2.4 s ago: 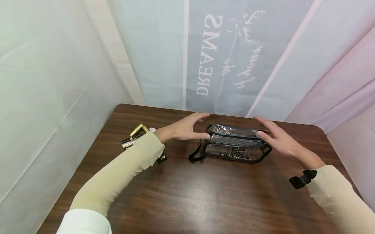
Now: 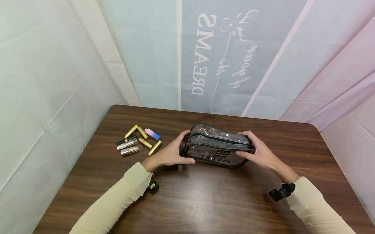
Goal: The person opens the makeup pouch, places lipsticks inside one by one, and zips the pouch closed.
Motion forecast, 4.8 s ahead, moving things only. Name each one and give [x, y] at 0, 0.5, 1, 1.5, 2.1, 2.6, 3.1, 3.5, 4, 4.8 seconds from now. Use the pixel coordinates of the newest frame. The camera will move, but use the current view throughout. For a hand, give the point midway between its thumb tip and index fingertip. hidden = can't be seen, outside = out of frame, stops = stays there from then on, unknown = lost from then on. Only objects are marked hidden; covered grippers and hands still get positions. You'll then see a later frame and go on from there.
right hand: [240, 144] [242, 142] [241, 144] [240, 146] [245, 138] [242, 127] [219, 124] [202, 134] [197, 142] [195, 145]

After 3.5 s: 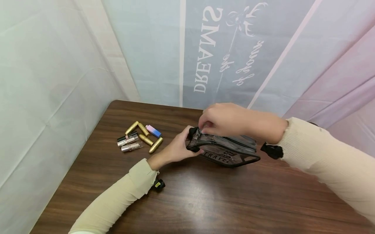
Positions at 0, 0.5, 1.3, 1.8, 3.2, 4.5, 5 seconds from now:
right hand: [206, 132] [200, 140] [198, 143] [200, 135] [202, 133] [212, 132] [217, 133]

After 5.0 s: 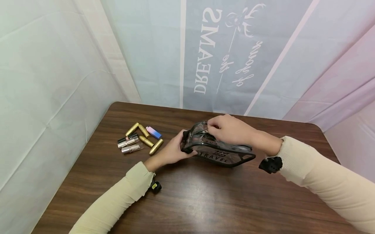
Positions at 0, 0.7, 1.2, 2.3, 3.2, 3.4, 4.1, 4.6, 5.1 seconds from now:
left hand: [198, 145] [196, 145] [195, 143] [203, 137] stops
right hand: [216, 132] [215, 134] [214, 132] [209, 139] [210, 139] [211, 138] [221, 137] [229, 136] [236, 136]

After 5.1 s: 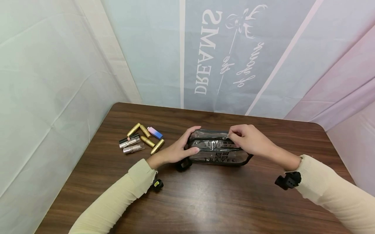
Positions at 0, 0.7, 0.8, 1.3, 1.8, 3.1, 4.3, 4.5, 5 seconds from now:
right hand: [236, 139] [247, 144] [249, 144] [260, 142] [264, 145] [254, 160] [258, 159] [262, 158] [264, 147]

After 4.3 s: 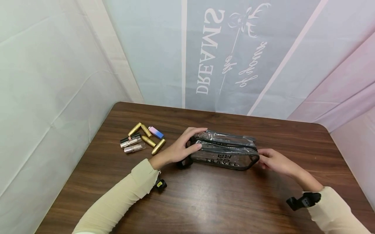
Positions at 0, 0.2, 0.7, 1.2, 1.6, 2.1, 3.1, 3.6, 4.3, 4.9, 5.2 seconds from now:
left hand: [208, 137] [209, 135] [210, 138] [208, 142] [207, 144] [208, 143] [210, 138] [205, 130] [176, 126] [156, 123] [144, 118]
right hand: [260, 160] [264, 159] [267, 148] [254, 149] [243, 152] [242, 149] [244, 148] [244, 147] [243, 149] [243, 150] [244, 146]

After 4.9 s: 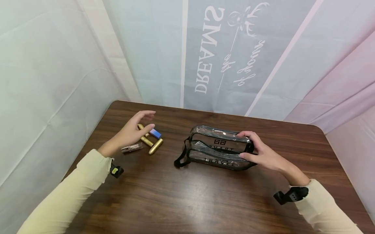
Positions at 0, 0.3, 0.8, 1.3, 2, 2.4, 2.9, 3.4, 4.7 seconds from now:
left hand: [155, 119] [143, 114] [129, 119] [131, 127] [130, 128] [129, 128] [128, 128] [127, 128] [124, 126]

